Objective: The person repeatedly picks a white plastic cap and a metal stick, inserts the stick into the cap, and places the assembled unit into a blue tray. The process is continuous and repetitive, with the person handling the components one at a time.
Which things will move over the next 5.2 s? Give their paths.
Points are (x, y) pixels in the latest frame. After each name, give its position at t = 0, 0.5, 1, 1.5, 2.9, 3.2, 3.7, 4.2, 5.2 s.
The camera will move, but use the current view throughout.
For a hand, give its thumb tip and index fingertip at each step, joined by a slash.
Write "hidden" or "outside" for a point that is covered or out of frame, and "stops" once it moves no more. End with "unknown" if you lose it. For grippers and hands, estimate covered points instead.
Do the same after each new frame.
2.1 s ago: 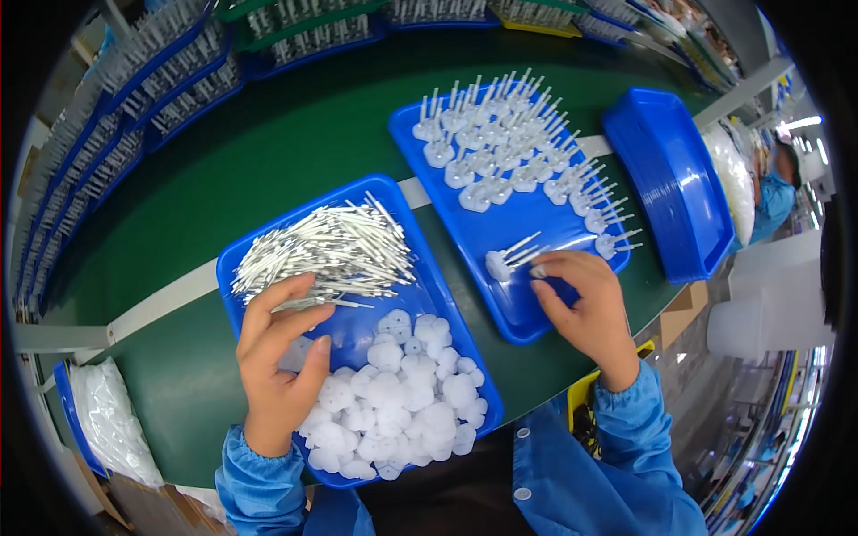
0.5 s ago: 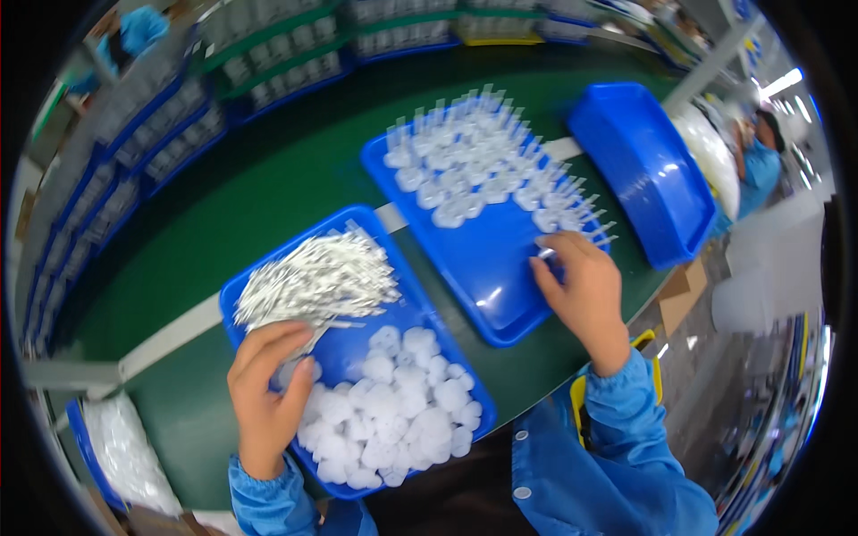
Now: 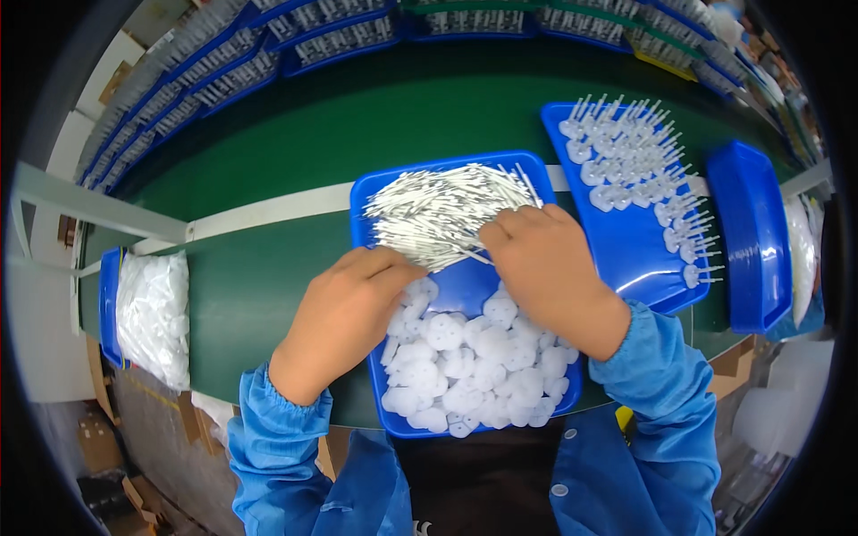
white plastic cap: hidden (431, 247) (453, 243) (445, 233) (464, 249) (469, 263) (477, 272) (424, 228) (453, 245)
white metal stick: hidden (554, 250) (501, 261) (493, 259) (509, 259) (506, 256) (476, 266) (445, 275) (465, 286)
left hand: (406, 294)/(419, 275) (408, 260)/(411, 242) (451, 260)/(449, 214) (442, 252)/(442, 207) (473, 276)/(463, 225) (473, 281)/(473, 239) (480, 288)/(485, 246) (422, 247)/(423, 197) (448, 259)/(456, 224)
right hand: (505, 253)/(503, 248) (538, 265)/(542, 241) (490, 269)/(495, 250) (486, 268)/(495, 249) (483, 263)/(489, 242) (485, 274)/(485, 232) (495, 264)/(496, 246) (502, 260)/(493, 241) (494, 268)/(504, 247)

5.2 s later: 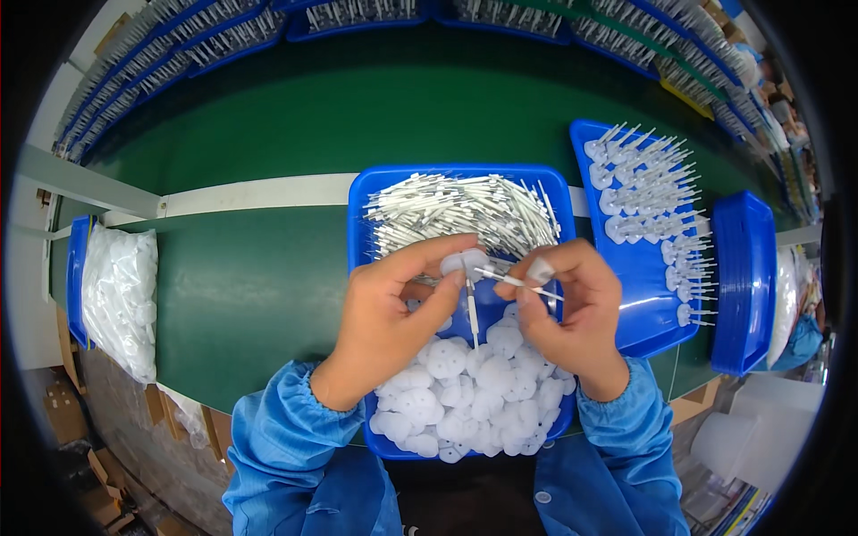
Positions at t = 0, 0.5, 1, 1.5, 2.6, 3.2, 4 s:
white plastic cap: (464, 264) (452, 247) (453, 257) (464, 271) (487, 295) (433, 263) (464, 268)
white metal stick: (472, 311) (480, 294) (474, 299) (486, 303) hidden (441, 314) (470, 315)
white metal stick: (519, 283) (506, 284) (502, 284) (487, 269) hidden (458, 309) (496, 316)
left hand: (456, 280)/(469, 241) (445, 270)/(453, 223) (450, 277)/(464, 236) (455, 286)/(472, 249) (481, 316)/(497, 267) (435, 277)/(440, 230) (450, 295)/(474, 227)
right hand: (508, 297)/(524, 278) (497, 292)/(502, 266) (490, 289)/(496, 272) (485, 280)/(496, 273) (499, 296)/(503, 263) (530, 289)/(533, 282) (499, 298)/(504, 273)

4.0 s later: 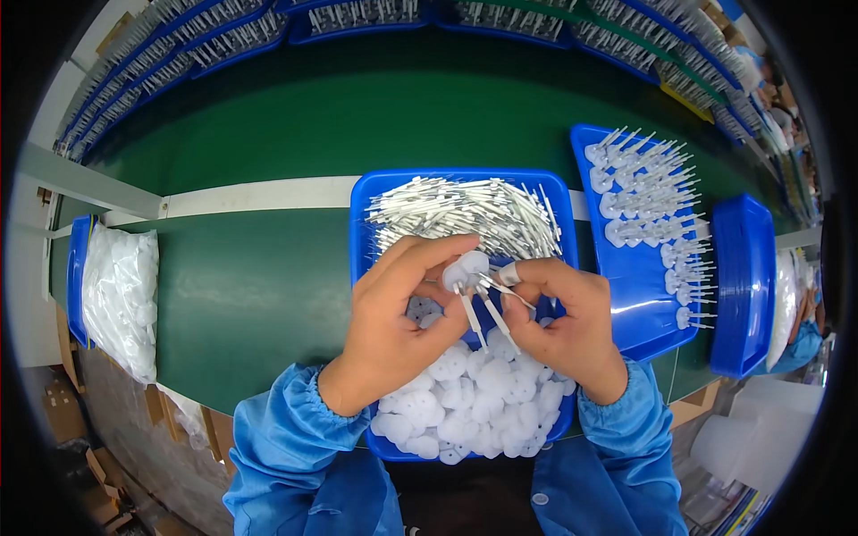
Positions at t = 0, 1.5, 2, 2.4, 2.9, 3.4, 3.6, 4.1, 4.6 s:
white plastic cap: (465, 271) (469, 280) (475, 283) (486, 295) (499, 307) (626, 290) (625, 292) (664, 316) (672, 304)
white metal stick: (508, 291) (489, 275) hidden hidden hidden hidden hidden hidden hidden
left hand: (452, 297)/(476, 230) (453, 300)/(476, 259) (480, 314)/(477, 252) (476, 318)/(499, 257) (481, 323)/(520, 277) (457, 330)/(488, 279) (450, 322)/(479, 282) (443, 316)/(474, 281) (455, 330)/(470, 313)
right hand: (501, 300)/(505, 275) (487, 286)/(500, 285) (492, 295)/(506, 278) (500, 303)/(510, 262) (513, 318)/(517, 289) (629, 326)/(643, 309) (628, 326)/(651, 305) (663, 333)/(677, 339) (630, 338)/(641, 332)

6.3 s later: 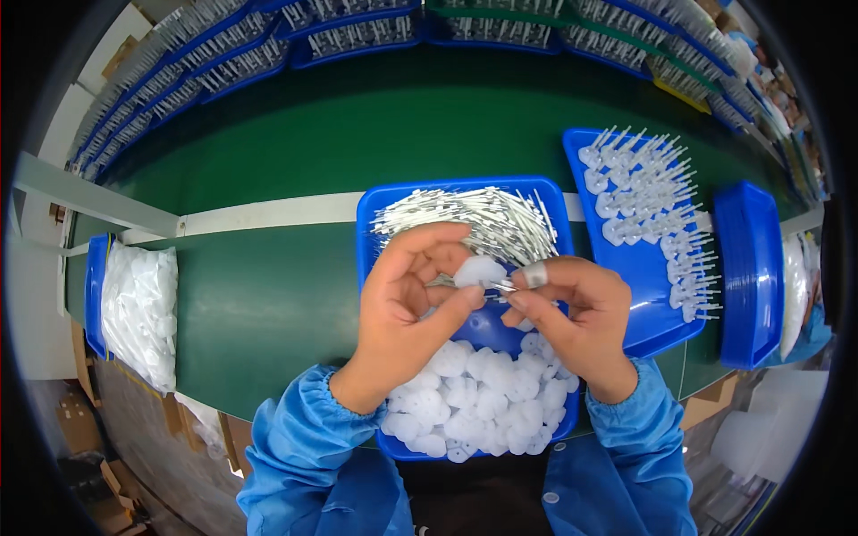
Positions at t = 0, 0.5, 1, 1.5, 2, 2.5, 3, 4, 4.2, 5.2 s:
white plastic cap: (480, 273) (465, 266) (473, 268) (467, 262) (456, 275) (522, 365) (532, 406) (458, 311) (478, 315) (482, 320)
white metal stick: (501, 285) (497, 283) (494, 275) hidden hidden hidden hidden (473, 353) (495, 362) (492, 356)
left hand: (473, 296)/(471, 235) (462, 288)/(470, 241) (463, 282)/(479, 248) (459, 280)/(467, 243) (458, 290)/(457, 249) (511, 380)/(540, 331) (510, 415)/(553, 380) (450, 332)/(467, 283) (470, 336)/(485, 283) (464, 334)/(487, 297)
right hand: (507, 304)/(510, 279) (503, 296)/(512, 280) (494, 289)/(495, 292) (476, 273)/(488, 273) (470, 280)/(481, 280) (538, 375)/(549, 318) (539, 398)/(546, 366) (518, 328)/(525, 312) (508, 344)/(514, 319) (492, 344)/(501, 333)

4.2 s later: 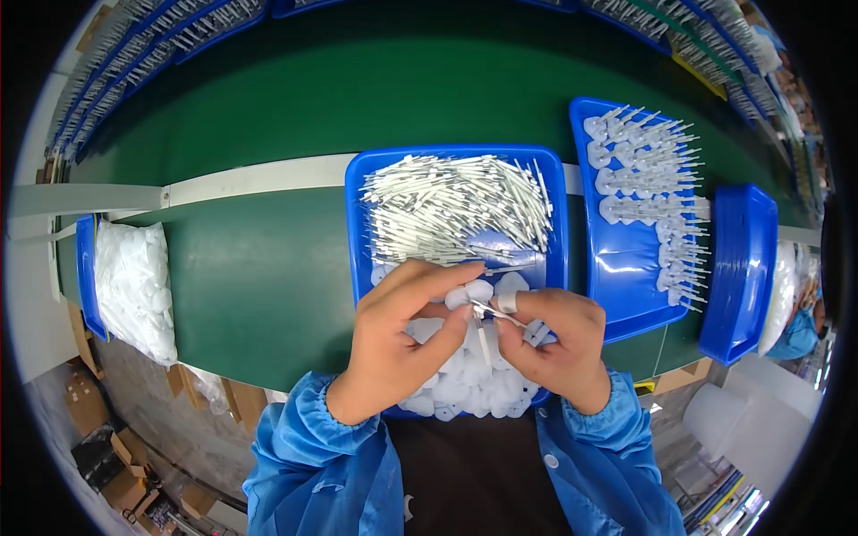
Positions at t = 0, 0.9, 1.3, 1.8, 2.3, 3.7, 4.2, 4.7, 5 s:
white plastic cap: (469, 295) (478, 300) (472, 304) (482, 311) (498, 331) (465, 294) (469, 297) (468, 306) (467, 312)
white metal stick: (483, 342) (480, 336) (482, 328) hidden hidden (465, 340) (470, 335) (479, 339) (483, 347)
white metal stick: (501, 315) (493, 307) hidden hidden hidden (482, 337) (478, 334) (485, 337) (488, 344)
white metal stick: hidden hidden hidden hidden hidden (507, 318) (490, 311) (480, 304) (490, 339)
left hand: (460, 312)/(478, 265) (454, 310)/(479, 279) (453, 314)/(472, 281) (479, 335)/(480, 284) (485, 347)/(506, 299) (445, 321)/(467, 265) (445, 313)/(475, 277) (446, 321)/(472, 286) (447, 329)/(470, 292)
right hand: (496, 321)/(503, 301) (481, 320)/(490, 309) (477, 309)/(488, 303) (489, 318)/(497, 296) (505, 329)/(513, 303) (501, 326)/(506, 307) (486, 326)/(496, 309) (477, 314)/(490, 306) (473, 317)/(485, 312)

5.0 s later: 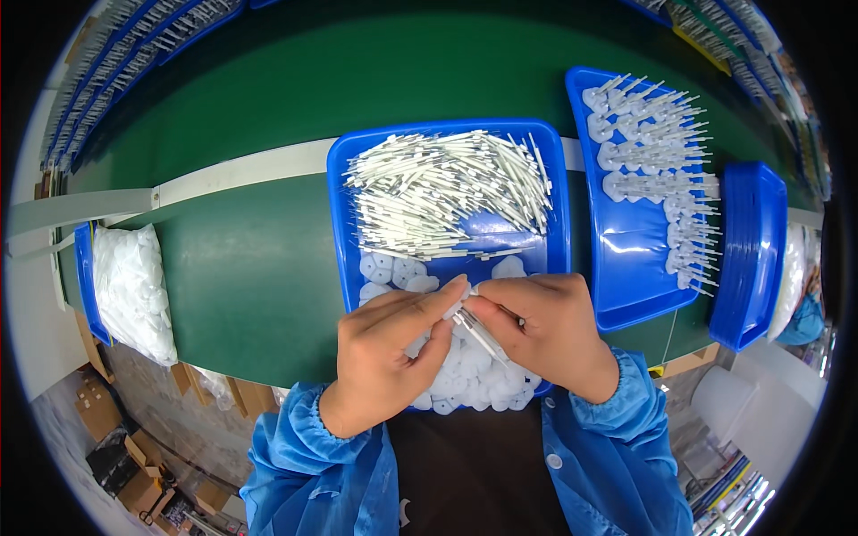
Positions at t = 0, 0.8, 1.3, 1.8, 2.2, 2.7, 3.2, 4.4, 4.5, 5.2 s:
white plastic cap: (456, 303) (492, 322) (508, 329) (625, 265) (635, 269) (662, 275) (673, 285) stops
white metal stick: hidden hidden hidden hidden hidden hidden hidden (478, 316) (479, 316) (464, 302)
left hand: (441, 319)/(462, 279) (487, 341)/(497, 291) (482, 349)/(512, 312) (485, 354)/(518, 312) (467, 360)/(496, 329) (426, 306)/(460, 282) (479, 279)/(518, 263) (443, 311)/(452, 261) (441, 310)/(450, 261) (432, 310)/(446, 266)
right hand: (467, 306)/(480, 301) (503, 317)/(511, 290) (508, 343)/(513, 311) (628, 299)/(640, 288) (637, 285)/(647, 283) (661, 290)/(668, 291) (573, 278)/(577, 273) (476, 321)/(484, 306) (475, 320)/(483, 305) (461, 318)/(471, 311)

